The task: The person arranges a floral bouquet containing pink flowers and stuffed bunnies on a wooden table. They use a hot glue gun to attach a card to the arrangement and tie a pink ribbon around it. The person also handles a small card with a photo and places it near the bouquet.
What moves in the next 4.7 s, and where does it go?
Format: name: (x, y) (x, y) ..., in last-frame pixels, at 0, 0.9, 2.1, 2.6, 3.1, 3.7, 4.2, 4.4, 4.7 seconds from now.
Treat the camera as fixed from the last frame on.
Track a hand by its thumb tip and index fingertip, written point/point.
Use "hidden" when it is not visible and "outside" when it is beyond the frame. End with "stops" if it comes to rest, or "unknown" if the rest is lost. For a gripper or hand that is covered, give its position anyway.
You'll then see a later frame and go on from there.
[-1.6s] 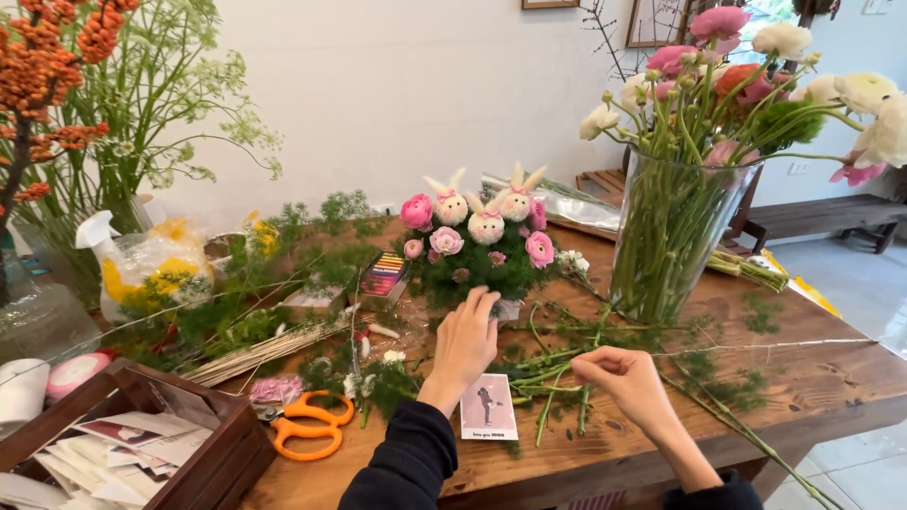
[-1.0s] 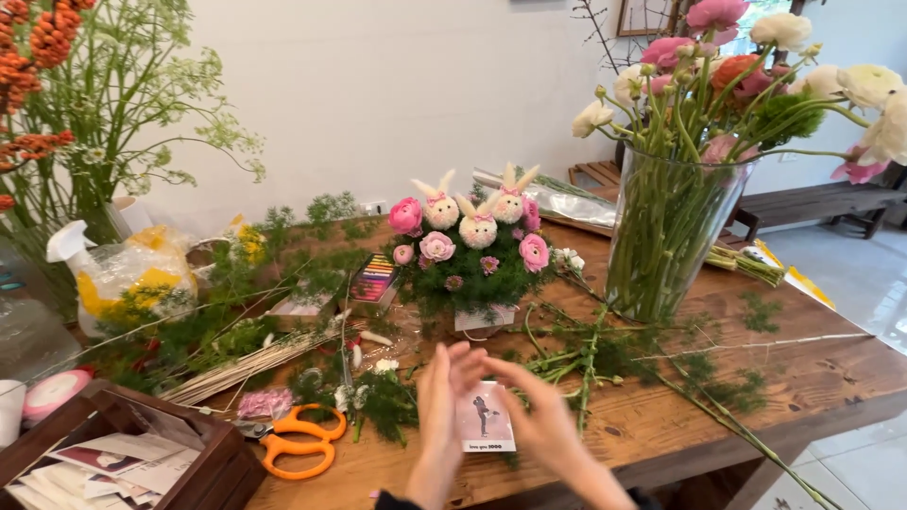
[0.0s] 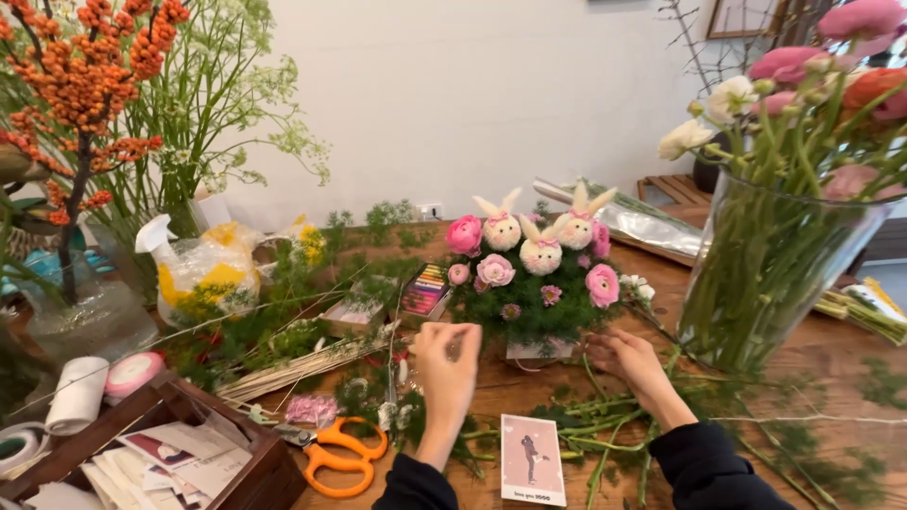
left hand: (477, 328)/(475, 332) (429, 337)/(438, 341) (471, 252)/(480, 256) (416, 384)/(426, 403) (374, 416)/(384, 421) (362, 464)/(371, 484) (406, 351)/(403, 340) (471, 321)/(433, 303) (459, 330)/(470, 344)
right hand: (609, 338)/(613, 333) (560, 371)/(559, 353) outside (490, 416)/(477, 384) outside (584, 401)/(567, 395) unknown

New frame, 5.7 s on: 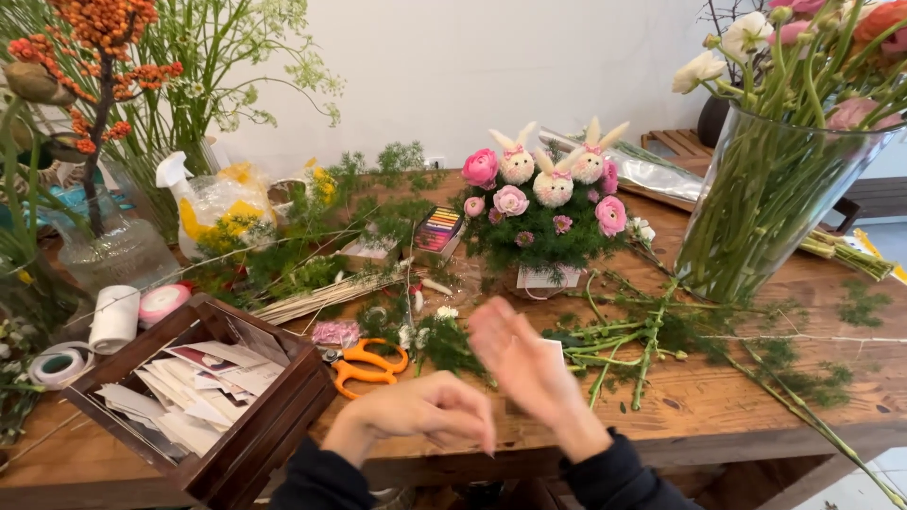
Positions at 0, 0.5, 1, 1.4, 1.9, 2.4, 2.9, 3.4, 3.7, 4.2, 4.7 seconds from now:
pink illustrated greeting card: (556, 354) (556, 354) (556, 354) (556, 354) (556, 354) (556, 354) (556, 354) (556, 354) (556, 354) (556, 354) (535, 371)
pink flower arrangement with bunnies: (544, 214) (544, 214) (544, 214) (544, 214) (537, 219) (541, 205) (536, 197) stops
left hand: (487, 421)/(488, 442) (475, 383)/(477, 387) (407, 346)/(408, 361) (403, 290)/(409, 277) (462, 261)/(471, 261) (480, 250)/(485, 248) (491, 264)/(491, 259) (473, 265)/(477, 288) (451, 325)/(479, 314) (362, 398)/(378, 388) (496, 385)/(486, 361)
right hand: (488, 339)/(466, 331) (497, 383)/(481, 384) (459, 434)/(425, 422) (688, 358)/(668, 342) (615, 242)/(597, 249) (608, 244)/(594, 256) (602, 245)/(581, 260) (565, 301)/(552, 287) (495, 354)/(476, 321) (412, 463)/(388, 430) (559, 400)/(557, 408)

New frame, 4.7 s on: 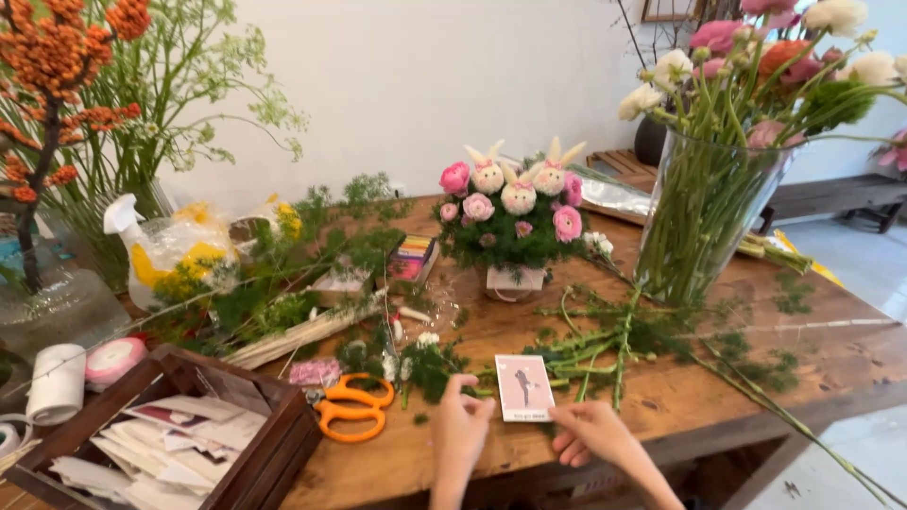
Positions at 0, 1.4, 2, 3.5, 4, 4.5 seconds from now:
pink illustrated greeting card: (524, 387) (401, 233) (417, 243) (453, 162) (453, 148) (443, 150)
pink flower arrangement with bunnies: (512, 221) (512, 221) (510, 238) stops
left hand: (491, 404)/(478, 382) (410, 247)/(408, 249) (439, 273)/(424, 246) (444, 187)/(441, 185) (441, 167)/(443, 172) (430, 169)/(432, 170)
right hand: (551, 412)/(549, 421) (541, 279)/(543, 273) (541, 296)/(540, 287) unknown

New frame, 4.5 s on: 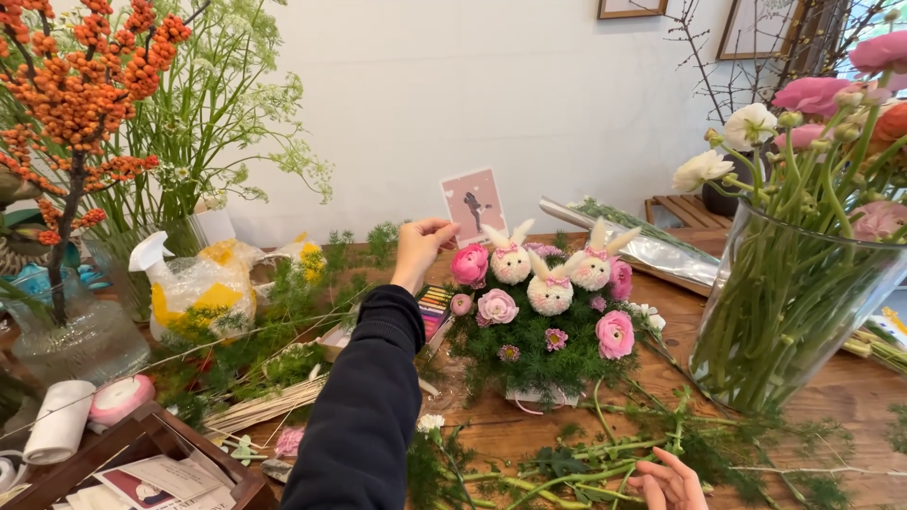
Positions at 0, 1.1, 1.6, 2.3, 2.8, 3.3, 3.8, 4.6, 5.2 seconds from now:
pink illustrated greeting card: (473, 207) (487, 212) (486, 216) (416, 308) (499, 442) (565, 457) (659, 396) (697, 432) (718, 432)
left hand: (457, 228)/(459, 229) (470, 235)/(471, 239) (471, 237)/(472, 241) (402, 344)/(405, 345) (470, 469)/(476, 462) (536, 468)/(536, 479) (524, 462)/(531, 446) (456, 491)/(464, 500) (486, 501)/(491, 503)
right hand: (648, 472)/(652, 453) (646, 473)/(651, 450) (646, 474)/(650, 451) (653, 471)/(644, 455) (637, 477)/(632, 466) (631, 480)/(623, 467) (669, 438)/(658, 428) (731, 470)/(729, 453) (739, 486)/(747, 453)

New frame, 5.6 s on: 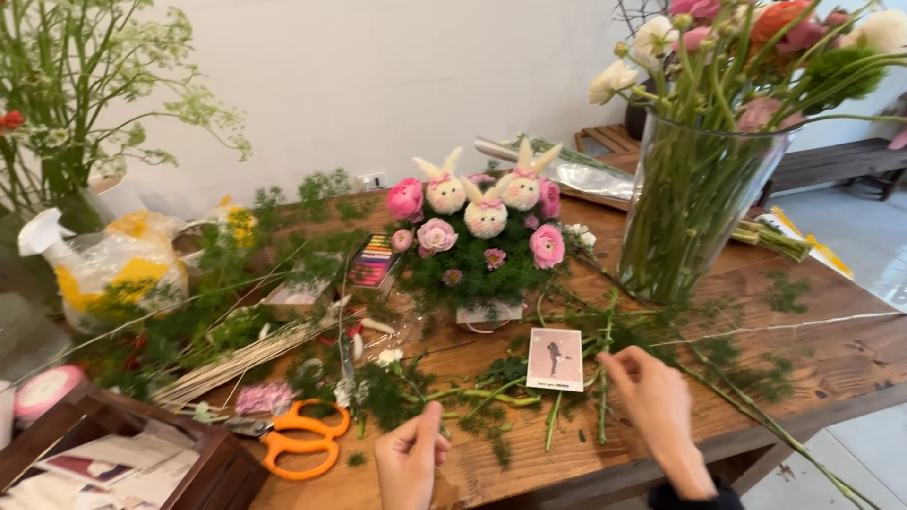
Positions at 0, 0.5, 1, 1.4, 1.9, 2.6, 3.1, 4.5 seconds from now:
left hand: (433, 406)/(445, 445) (460, 454)/(498, 446) unknown
right hand: (597, 361)/(602, 372) (465, 479)/outside (582, 491)/(559, 493) (675, 396)/(678, 415) (606, 475)/(603, 468) (534, 484)/(518, 484) (541, 476)/(532, 473) (529, 322)/(549, 295)

